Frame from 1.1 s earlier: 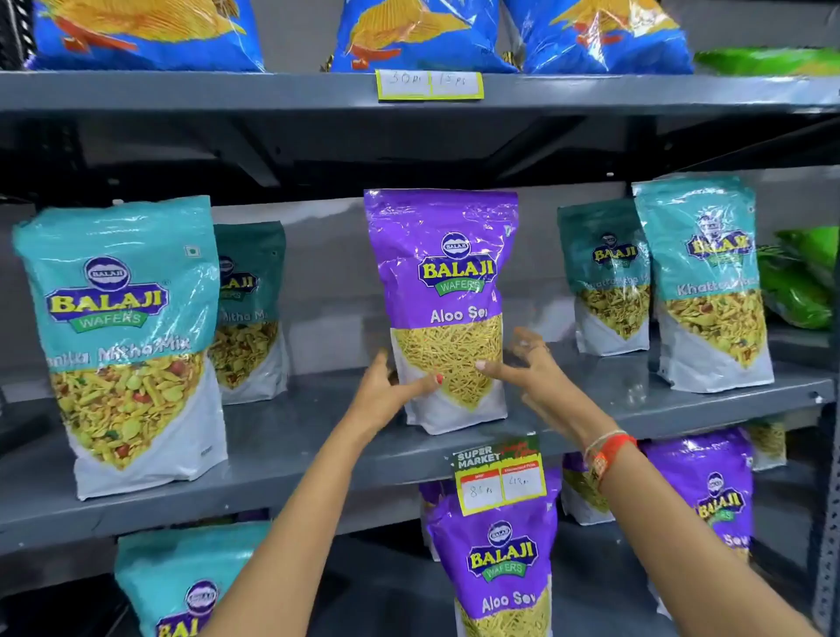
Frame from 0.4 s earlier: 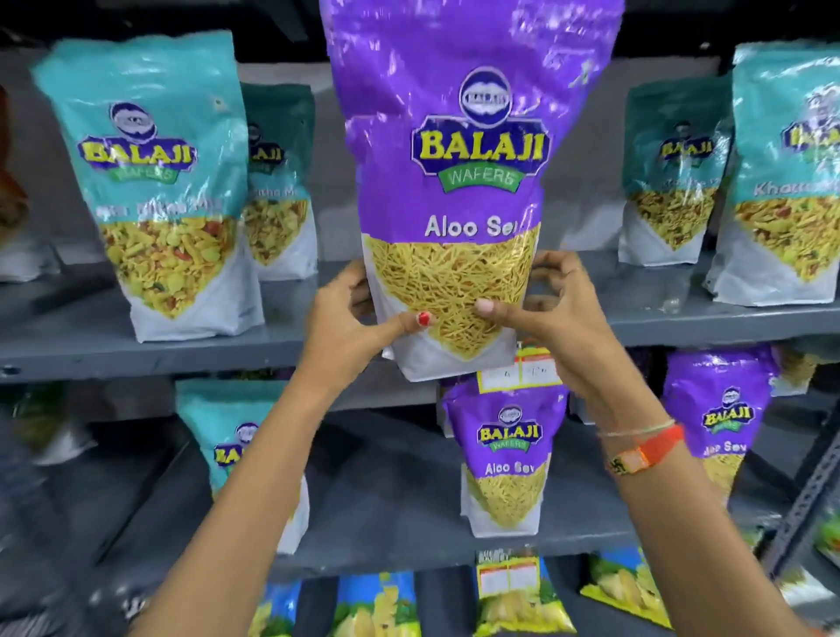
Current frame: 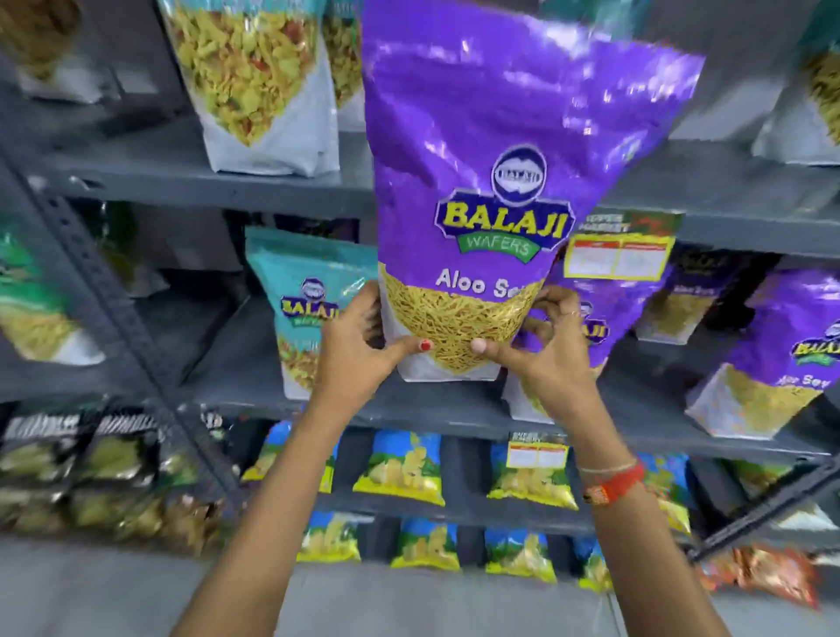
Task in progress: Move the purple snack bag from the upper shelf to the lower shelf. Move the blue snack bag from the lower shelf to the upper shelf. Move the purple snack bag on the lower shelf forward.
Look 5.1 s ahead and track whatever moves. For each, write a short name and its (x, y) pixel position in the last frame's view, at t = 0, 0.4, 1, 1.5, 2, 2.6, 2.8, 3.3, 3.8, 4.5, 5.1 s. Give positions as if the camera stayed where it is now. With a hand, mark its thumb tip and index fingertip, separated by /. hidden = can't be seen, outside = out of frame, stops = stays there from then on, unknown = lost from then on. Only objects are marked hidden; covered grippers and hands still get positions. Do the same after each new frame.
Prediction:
purple Balaji Aloo Sev snack bag: (488, 210) (441, 318) (438, 325) (438, 325) (438, 325) (438, 325) (438, 325) (438, 325) (438, 325) (345, 309) (297, 310)
teal-blue Balaji Khatta Mitha snack bag: (307, 313) (307, 313) (307, 313) (290, 315) (297, 235) outside outside (650, 34) stops
left hand: (432, 348)/(406, 295) (408, 382)/(389, 346) (324, 378)/(311, 364) (295, 380)/(271, 352) (304, 336)/(268, 300) (653, 55)/(555, 49) (681, 57)/(579, 63) (604, 108)/(527, 57) (390, 333)/(359, 311) (329, 368)/(315, 335) (278, 370)/(267, 340)
right hand: (472, 347)/(527, 299) (430, 390)/(463, 362) (361, 407)/(387, 382) (308, 382)/(336, 341) (330, 358)/(373, 297) (656, 111)/(721, 32) (675, 107)/(721, 51) (665, 136)/(723, 84) (448, 376)/(484, 338) (348, 367)/(382, 335) (300, 366)/(332, 340)

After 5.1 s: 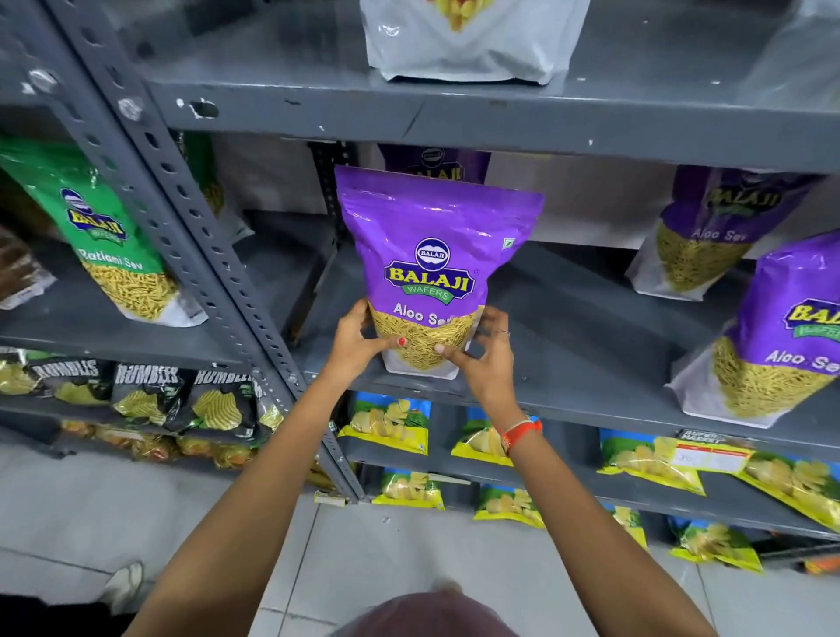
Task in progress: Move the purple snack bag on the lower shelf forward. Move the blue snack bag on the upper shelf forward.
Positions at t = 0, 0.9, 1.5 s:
left hand: (403, 346)/(386, 309) (532, 258)/(518, 228) outside
right hand: (435, 346)/(471, 314) (640, 296)/(664, 265) outside

